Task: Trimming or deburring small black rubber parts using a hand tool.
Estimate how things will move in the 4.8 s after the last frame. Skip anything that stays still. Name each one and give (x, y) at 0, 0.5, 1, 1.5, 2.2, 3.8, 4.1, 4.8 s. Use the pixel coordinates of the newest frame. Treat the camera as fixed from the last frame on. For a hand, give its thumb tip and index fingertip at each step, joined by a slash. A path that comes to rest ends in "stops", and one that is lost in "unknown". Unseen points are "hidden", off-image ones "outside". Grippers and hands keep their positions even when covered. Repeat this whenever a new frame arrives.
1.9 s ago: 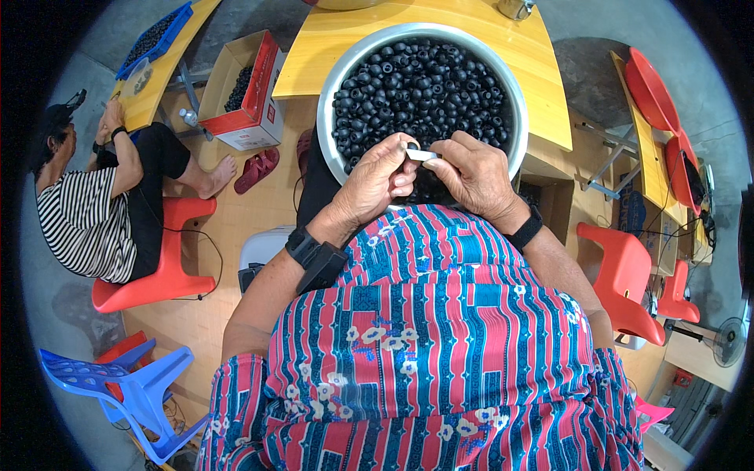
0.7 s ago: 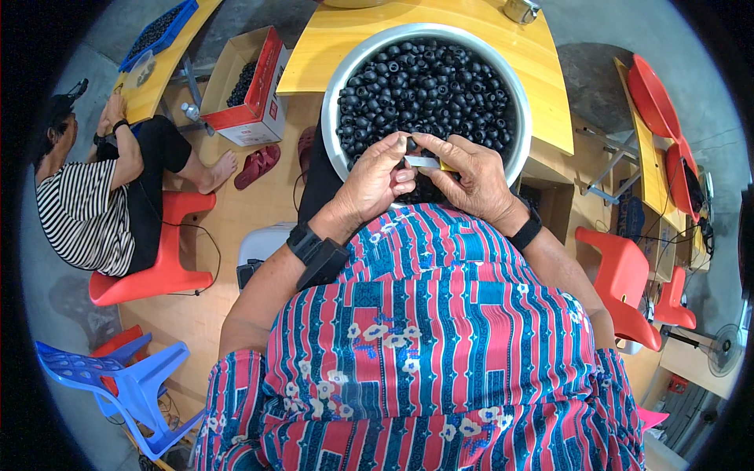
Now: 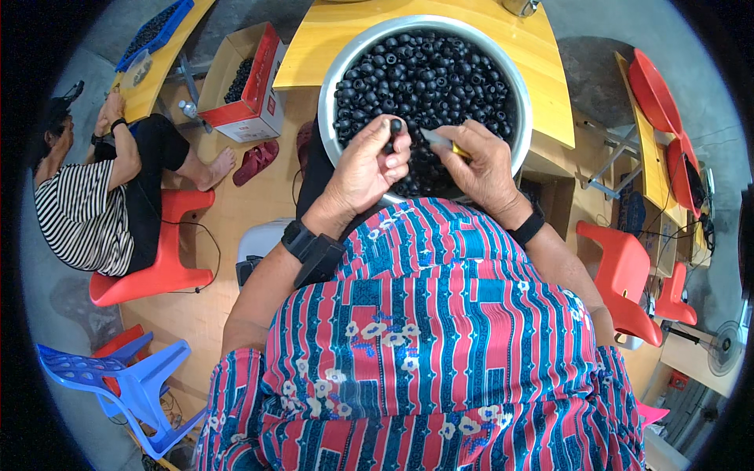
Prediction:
small yellow-handled trimming knife: (449, 145) (417, 186) (421, 172) (464, 133) (457, 140) (440, 155) stops
small black rubber part: (396, 125) (375, 126) (376, 130) hidden hidden hidden hidden hidden
small black rubber part: hidden hidden hidden (444, 136) (430, 144) (421, 146) stops
left hand: (385, 121)/(401, 127) (363, 112)/(384, 117) (368, 113)/(383, 123) (406, 136)/(414, 134) (422, 147)/(427, 141) stops
right hand: (442, 151)/(438, 137) (418, 198)/(400, 184) (428, 179)/(420, 165) (444, 147)/(448, 128) (433, 156)/(432, 137) (436, 166)/(444, 154) stops

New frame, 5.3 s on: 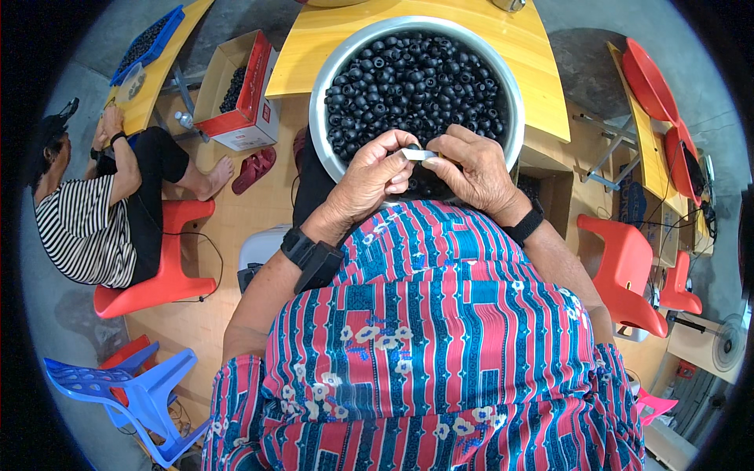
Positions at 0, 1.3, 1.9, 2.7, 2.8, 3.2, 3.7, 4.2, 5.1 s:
small yellow-handled trimming knife: (430, 154) (431, 153) (431, 153) (433, 151) (433, 152) (431, 159) (434, 156) (438, 155) (445, 153)
small black rubber part: (412, 148) (410, 146) (411, 147) (407, 144) (407, 144) (406, 144) (413, 145) (412, 144) (372, 125)
left hand: (406, 150)/(417, 148) (405, 148)/(416, 145) (406, 147)/(416, 145) (403, 144)/(415, 142) (403, 144)/(414, 141) (404, 145)/(414, 140) (406, 144)/(414, 141) (406, 145)/(416, 143) (360, 119)/(378, 117)
right hand: (429, 164)/(435, 151) (428, 162)/(434, 153) (428, 162)/(435, 152) (421, 161)/(411, 132) (424, 159)/(411, 133) (426, 161)/(414, 138) (422, 168)/(434, 153) unknown

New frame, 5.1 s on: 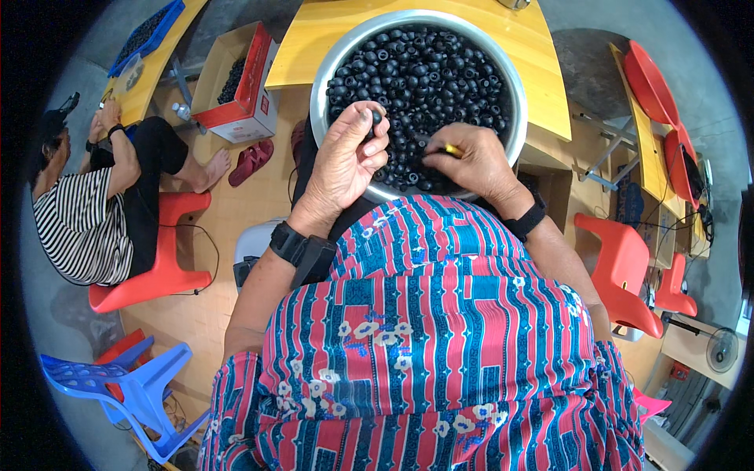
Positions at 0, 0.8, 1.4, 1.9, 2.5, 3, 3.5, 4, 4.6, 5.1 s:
small yellow-handled trimming knife: (447, 148) (415, 178) (460, 134) (441, 149) (452, 134) (430, 146) (429, 144) (430, 143) (429, 142) (446, 131)
small black rubber part: hidden hidden (437, 140) (420, 151) (410, 140) (407, 136) stops
left hand: (362, 111)/(381, 110) (361, 112)/(377, 116) (389, 127)/(399, 130) (420, 146)/(423, 150) (402, 135)/(416, 138) (397, 132)/(411, 138) stops
right hand: (433, 155)/(435, 147) (423, 188)/(419, 176) (437, 153)/(438, 134) (433, 155)/(427, 138) (430, 149)/(432, 131) (424, 156)/(434, 147) (424, 154)/(434, 145) (425, 151)/(436, 144) (425, 148)/(435, 144) (432, 136)/(429, 119)

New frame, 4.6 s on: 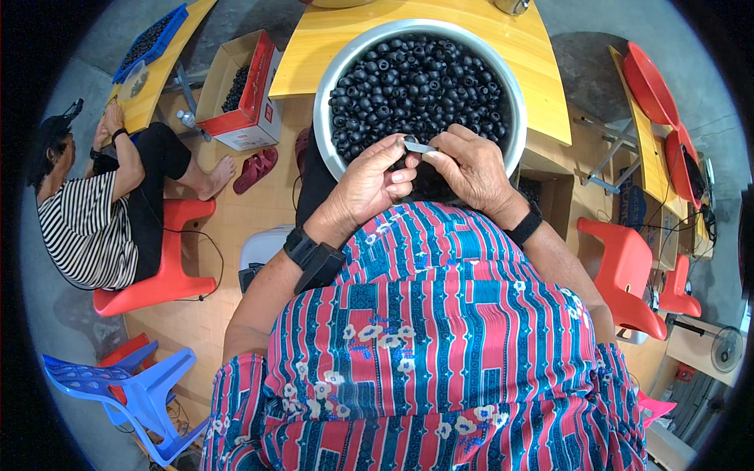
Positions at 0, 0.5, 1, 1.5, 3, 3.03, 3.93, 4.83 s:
small yellow-handled trimming knife: (431, 150) (447, 139) (427, 162) (440, 143) (427, 149) (428, 148) (457, 139) (454, 152)
small black rubber part: (409, 142) (410, 142) (403, 143) (398, 136) (381, 141) (381, 140) hidden hidden
left hand: (398, 139)/(409, 145) (399, 139)/(412, 145) (392, 138)/(406, 138) (385, 135)/(401, 136) (372, 136)/(382, 132) (371, 136)/(382, 130) (414, 147)/(421, 136) (415, 149)/(425, 149)
right hand: (427, 156)/(437, 152) (433, 144)/(430, 127) (422, 171)/(410, 136) (428, 153)/(426, 125) (428, 159)/(431, 150) (427, 160)/(430, 150) (431, 151)/(437, 142) (428, 163)/(427, 140)

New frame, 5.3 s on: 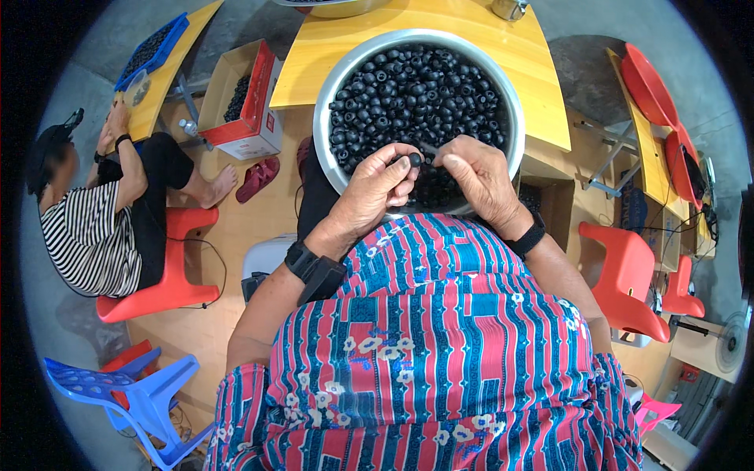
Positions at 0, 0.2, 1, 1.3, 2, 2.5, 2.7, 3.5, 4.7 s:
small yellow-handled trimming knife: (436, 152) (434, 168) (434, 165) (432, 144) (431, 165) (435, 147) (432, 143) (446, 152) (432, 167)
right hand: (443, 164)/(443, 160) (431, 176)/(438, 167) (428, 174)/(439, 165) (437, 150)/(443, 157) (426, 173)/(434, 167) (434, 158)/(441, 158) (436, 151)/(441, 154) (431, 165)/(436, 156) (427, 175)/(442, 169)

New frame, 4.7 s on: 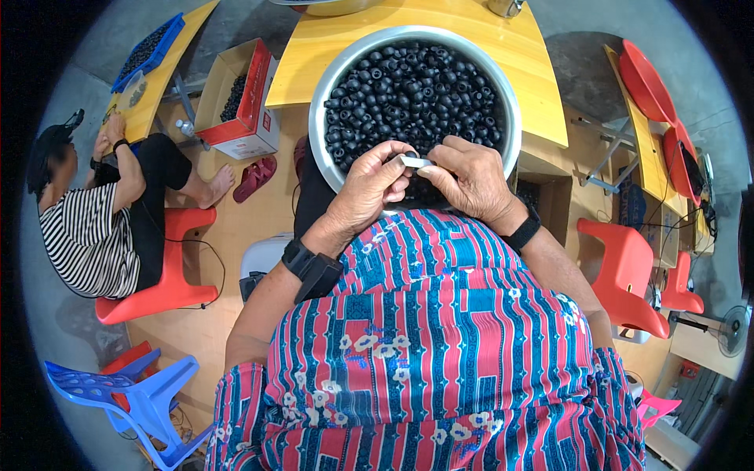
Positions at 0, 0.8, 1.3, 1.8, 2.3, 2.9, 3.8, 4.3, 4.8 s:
small yellow-handled trimming knife: (429, 164) (430, 164) (465, 137) (429, 164) (424, 158) (420, 159) (451, 140) (443, 151) (447, 151)
small black rubber part: (410, 155) (405, 153) (397, 145) (390, 144) (393, 148) (396, 157) (409, 174) hidden hidden
small black rubber part: hidden hidden hidden hidden hidden hidden (421, 150) (413, 159) (405, 157)
left hand: (402, 156)/(414, 154) (397, 151)/(413, 148) (386, 147)/(399, 143) (376, 142)/(390, 136) (380, 149)/(389, 137) (386, 153)/(390, 144) (407, 159)/(417, 154) (405, 159)/(424, 148) (396, 153)/(411, 152)
right hand: (424, 171)/(439, 166) (422, 166)/(410, 144) (440, 138)/(444, 129) (435, 175)/(440, 165) (426, 171)/(428, 157) (427, 168)/(430, 161) (422, 160)/(419, 145) (417, 170)/(412, 153) (430, 160)/(430, 151)

